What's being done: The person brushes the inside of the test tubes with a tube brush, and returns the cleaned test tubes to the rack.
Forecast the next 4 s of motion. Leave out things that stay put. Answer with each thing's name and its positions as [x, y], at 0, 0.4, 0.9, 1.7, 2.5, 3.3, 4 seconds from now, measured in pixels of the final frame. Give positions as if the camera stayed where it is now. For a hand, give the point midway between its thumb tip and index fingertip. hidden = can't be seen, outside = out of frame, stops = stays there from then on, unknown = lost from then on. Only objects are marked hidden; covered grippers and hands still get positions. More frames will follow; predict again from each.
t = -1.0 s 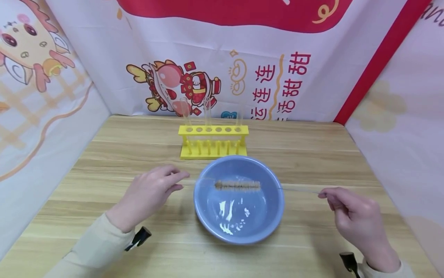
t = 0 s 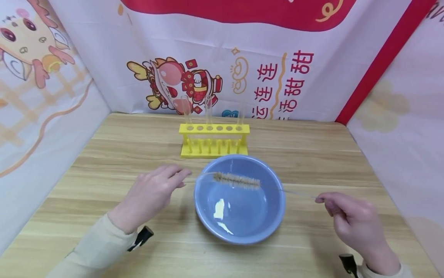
wire-handled tube brush: [259, 185] [255, 191] [249, 193] [240, 193] [228, 190] [220, 191] [220, 198]
clear glass test tube: [179, 178] [183, 181] [191, 182] [199, 185] [207, 186] [220, 189] [221, 196]
left hand: [184, 178] [188, 178] [195, 181] [203, 185] [215, 187] [225, 192] [220, 199]
right hand: [322, 200] [317, 205] [313, 205] [301, 202] [285, 201] [278, 198] [280, 194]

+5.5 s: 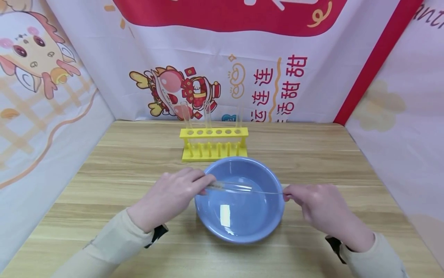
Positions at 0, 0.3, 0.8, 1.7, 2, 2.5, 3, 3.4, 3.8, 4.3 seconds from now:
wire-handled tube brush: [230, 189] [233, 188] [237, 188] [245, 189] [243, 191] [236, 190] [235, 188] [230, 191] [223, 192] [213, 192]
clear glass test tube: [208, 184] [206, 182] [202, 182] [199, 181] [198, 184] [185, 187] [184, 185] [194, 187] [202, 189] [208, 192]
left hand: [207, 187] [204, 185] [201, 183] [195, 181] [192, 184] [189, 188] [190, 186] [192, 187] [198, 188] [205, 192]
right hand: [285, 195] [291, 196] [302, 199] [312, 201] [302, 197] [307, 194] [306, 194] [299, 198] [290, 203] [276, 204]

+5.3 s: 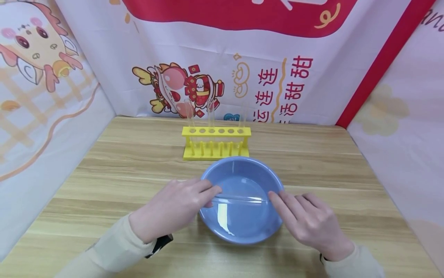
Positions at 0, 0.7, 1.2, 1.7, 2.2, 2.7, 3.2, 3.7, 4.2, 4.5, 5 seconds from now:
wire-handled tube brush: [214, 198] [222, 195] [229, 193] [233, 191] [238, 191] [243, 192] [245, 192] [248, 193] [249, 193] [250, 191] [254, 198]
clear glass test tube: [219, 198] [210, 193] [208, 189] [205, 186] [203, 185] [200, 184] [198, 184] [197, 183] [196, 183] [193, 184] [196, 190]
left hand: [214, 198] [207, 194] [203, 189] [202, 186] [198, 183] [197, 184] [193, 183] [192, 183] [191, 182] [191, 186] [193, 191]
right hand: [275, 194] [282, 197] [287, 199] [296, 203] [305, 204] [310, 207] [314, 207] [315, 208] [314, 204] [326, 196] [335, 204]

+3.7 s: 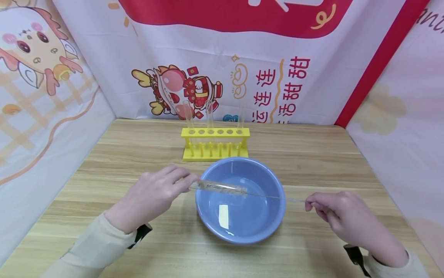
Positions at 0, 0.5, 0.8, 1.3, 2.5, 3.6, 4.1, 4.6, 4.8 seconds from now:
wire-handled tube brush: [246, 192] [248, 192] [248, 190] [251, 197] [238, 195] [225, 193] [218, 193] [215, 189] [212, 187]
clear glass test tube: [196, 183] [194, 183] [191, 184] [194, 189] [200, 188] [209, 190] [215, 192] [215, 189] [214, 187]
left hand: [190, 183] [189, 182] [190, 186] [191, 190] [198, 187] [207, 190] [212, 192] [212, 190] [210, 188]
right hand: [313, 207] [312, 203] [323, 194] [331, 202] [307, 203] [290, 204] [282, 205] [276, 198] [273, 192]

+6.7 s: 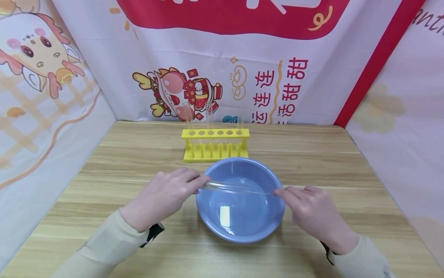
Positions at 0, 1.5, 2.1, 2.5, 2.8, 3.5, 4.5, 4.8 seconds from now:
wire-handled tube brush: [222, 188] [239, 191] [245, 191] [250, 192] [253, 193] [262, 196] [288, 193] [286, 197]
clear glass test tube: [203, 184] [194, 181] [191, 179] [189, 180] [187, 180] [183, 180] [179, 168] [194, 154]
left hand: [201, 183] [194, 181] [191, 177] [189, 177] [187, 177] [182, 177] [183, 170] [196, 157]
right hand: [282, 193] [302, 204] [307, 204] [312, 206] [315, 207] [323, 207] [351, 211] [350, 215]

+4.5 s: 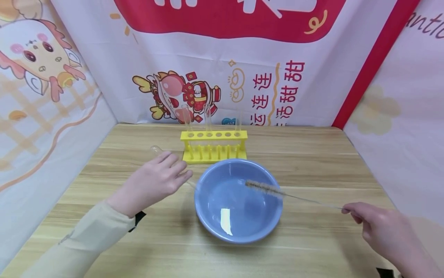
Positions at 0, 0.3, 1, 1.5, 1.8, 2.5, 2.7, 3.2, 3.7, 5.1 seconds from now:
wire-handled tube brush: [284, 194] [283, 197] [285, 196] [285, 193] [283, 193] [282, 196] [282, 196] [283, 198] [283, 199] [267, 187]
clear glass test tube: [177, 168] [192, 155] [224, 105] [225, 107] [224, 117] [223, 128] [223, 129] stops
clear glass test tube: [237, 133] [237, 133] [237, 133] [237, 133] [237, 133] [237, 133] [237, 133] [237, 133] [238, 131] [206, 161]
left hand: [181, 171] [193, 158] [224, 110] [227, 115] [228, 121] [229, 128] [229, 127] [237, 110] [238, 117] [215, 164]
right hand: [346, 211] [345, 214] [349, 214] [347, 211] [345, 210] [344, 211] [345, 211] [347, 213] [349, 216] [316, 199]

